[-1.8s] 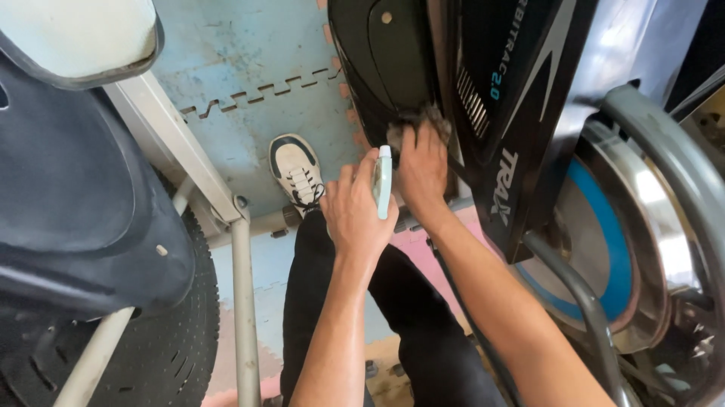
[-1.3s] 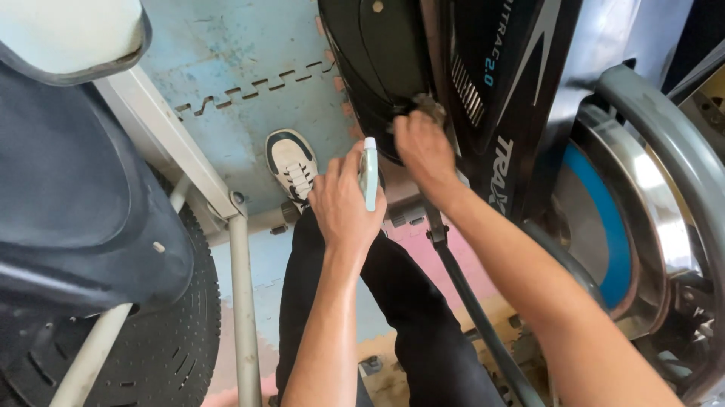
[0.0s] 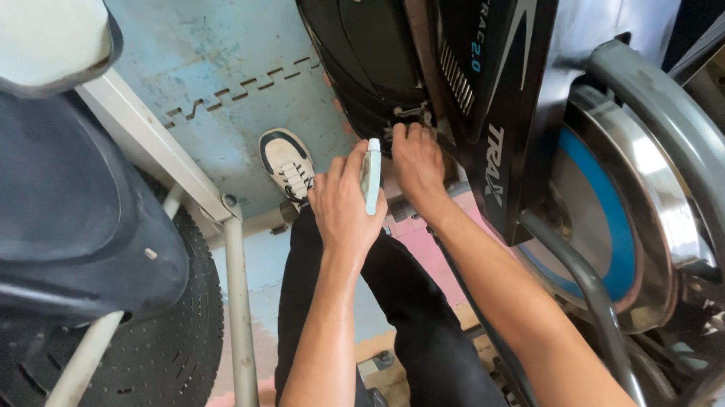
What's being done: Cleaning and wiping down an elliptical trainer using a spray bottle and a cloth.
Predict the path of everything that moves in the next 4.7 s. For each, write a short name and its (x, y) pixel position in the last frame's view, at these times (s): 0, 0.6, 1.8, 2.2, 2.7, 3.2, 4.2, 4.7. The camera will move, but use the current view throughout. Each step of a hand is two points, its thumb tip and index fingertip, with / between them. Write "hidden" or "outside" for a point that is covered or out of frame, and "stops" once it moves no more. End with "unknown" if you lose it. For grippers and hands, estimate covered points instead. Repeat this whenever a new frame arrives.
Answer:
pale green spray bottle: (372, 180) (363, 178) (325, 166) (324, 163) (327, 161) (337, 170) (402, 208) (393, 169)
gray-brown cleaning cloth: (410, 116) (415, 115) (335, 83) (309, 42) (330, 84) (376, 134) (512, 123) outside
left hand: (372, 190)/(361, 140) (367, 186)/(351, 142) (337, 175)/(304, 123) (336, 173)/(302, 123) (336, 168)/(301, 119) (343, 171)/(323, 123) (403, 204)/(411, 156) (395, 158)/(391, 112)
right hand: (399, 146)/(400, 136) (420, 148)/(419, 133) (331, 123)/(329, 107) (319, 85)/(304, 39) (331, 106)/(331, 70) (354, 156)/(358, 130) (508, 168)/(496, 127) (441, 32)/outside

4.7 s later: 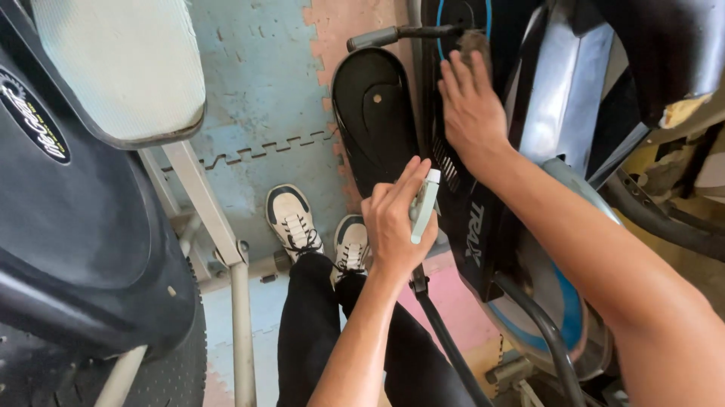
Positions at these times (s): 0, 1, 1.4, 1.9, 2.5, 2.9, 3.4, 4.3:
gray-brown cleaning cloth: (473, 49) (501, 80) (433, 41) (477, 3) outside (466, 113) outside hidden
right hand: (450, 110)/(443, 75) (479, 151)/(466, 110) (420, 85)/(416, 62) (488, 47)/(494, 7) outside (482, 142)/(480, 113) (446, 12)/(449, 20) (452, 206)/(448, 177)

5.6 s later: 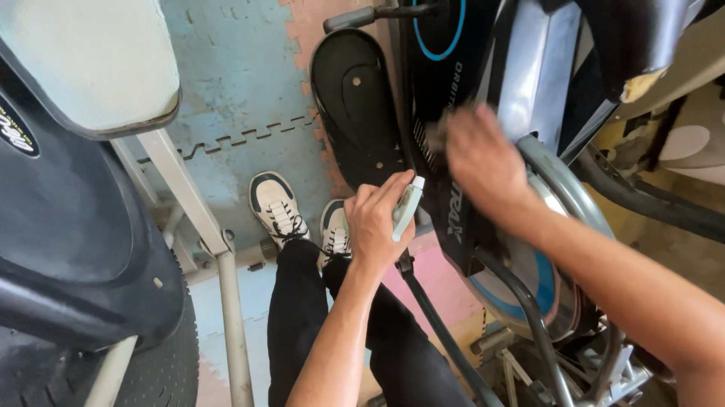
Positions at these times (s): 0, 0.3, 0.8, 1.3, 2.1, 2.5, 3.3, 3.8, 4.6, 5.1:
pale green spray bottle: (407, 210) (408, 215) (407, 221) (409, 226) (411, 245) (412, 240) (404, 233) (405, 210) (398, 223) (404, 224)
gray-brown cleaning cloth: (442, 131) (452, 112) hidden hidden (467, 84) (457, 160) hidden hidden (470, 58) hidden
left hand: (407, 210)/(409, 173) (408, 212)/(411, 177) (407, 225)/(412, 189) (409, 223)/(416, 190) (414, 240)/(421, 213) (412, 238)/(423, 204) (402, 235)/(413, 196) (402, 207)/(413, 165) (401, 219)/(407, 185) (404, 224)/(413, 186)
right hand: (464, 156)/(460, 135) (462, 149)/(455, 118) (444, 212)/(447, 201) (424, 187)/(422, 166) (483, 132)/(473, 105) (450, 187)/(455, 172) unknown

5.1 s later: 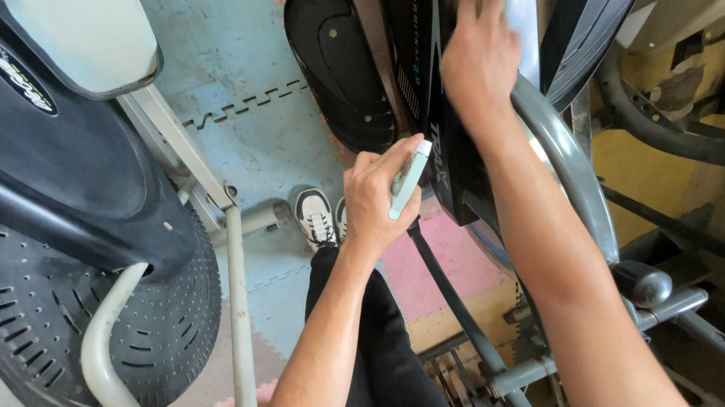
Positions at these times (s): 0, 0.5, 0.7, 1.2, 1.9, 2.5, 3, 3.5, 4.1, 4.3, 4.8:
pale green spray bottle: (409, 181) (406, 182) (392, 191) (397, 242) (403, 252) (398, 275) (410, 271) (408, 271) (408, 304) (405, 312) (402, 327)
gray-brown cleaning cloth: hidden hidden hidden (433, 167) (444, 207) (415, 138) (443, 199) (427, 149) (442, 212) (462, 241) (443, 211)
left hand: (410, 182)/(418, 140) (408, 181)/(415, 142) (394, 192)/(401, 152) (397, 253)/(399, 229) (404, 262)/(406, 243) (403, 276)/(403, 250) (409, 273)/(416, 249) (410, 273)/(414, 248) (409, 304)/(416, 283) (407, 310)/(415, 288) (407, 324)/(411, 301)
right hand: (473, 23)/(475, 9) (512, 24)/(518, 30) (509, 48)/(519, 26) (436, 193)/(434, 163) (441, 212)/(440, 207) (426, 161)/(426, 135) (432, 212)/(443, 198) (425, 173)/(427, 144) (434, 226)/(445, 216) (460, 250)/(470, 243) (434, 216)/(444, 207)

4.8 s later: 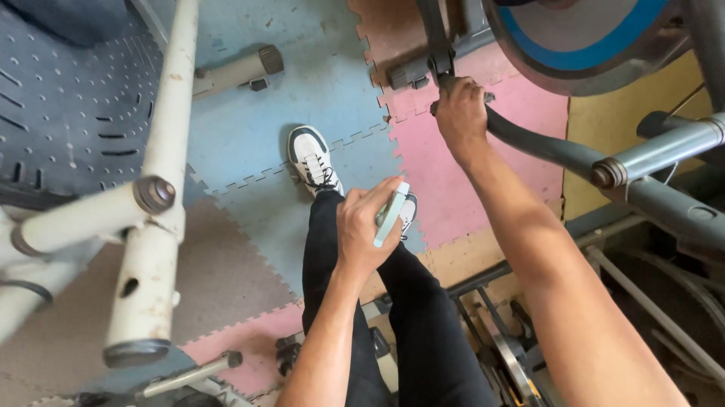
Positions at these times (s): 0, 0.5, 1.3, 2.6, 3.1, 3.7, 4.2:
pale green spray bottle: (391, 216) (411, 254) outside hidden hidden hidden hidden
gray-brown cleaning cloth: (459, 94) (497, 103) hidden hidden hidden hidden hidden
left hand: (398, 214)/(402, 176) (413, 252)/(421, 214) outside unknown
right hand: (447, 101)/(460, 89) (494, 155)/(500, 122) unknown

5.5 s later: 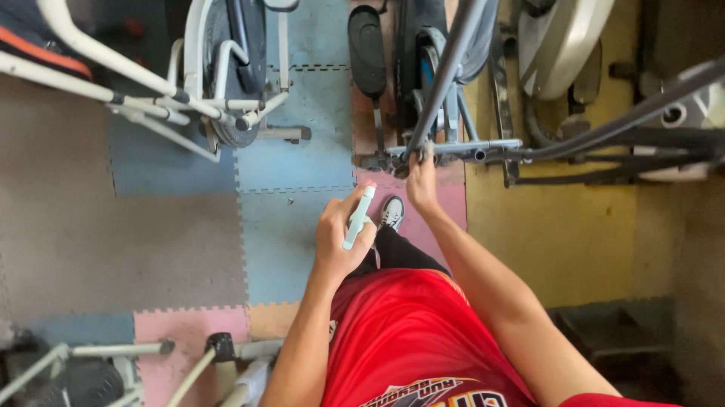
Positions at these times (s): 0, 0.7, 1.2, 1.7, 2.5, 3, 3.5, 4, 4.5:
pale green spray bottle: (358, 219) (366, 217) (414, 215) (432, 229) (523, 169) (578, 167) (504, 189) (451, 195) (465, 187)
gray-brown cleaning cloth: (412, 158) (428, 125) (422, 158) (434, 164) (508, 160) (501, 168) (563, 100) outside outside
left hand: (365, 223)/(369, 187) (373, 221)/(378, 189) (421, 215)/(416, 184) (439, 229)/(428, 203) (525, 161)/(536, 125) (577, 161)/(602, 113) (504, 185)/(522, 132) (457, 193)/(469, 145) (470, 185)/(486, 141)
right hand: (414, 151)/(412, 142) (420, 137)/(424, 124) (427, 167)/(421, 163) (429, 168)/(426, 161) (511, 150)/(500, 149) (497, 164)/(486, 162) (554, 115)/(562, 90) (492, 31)/outside outside

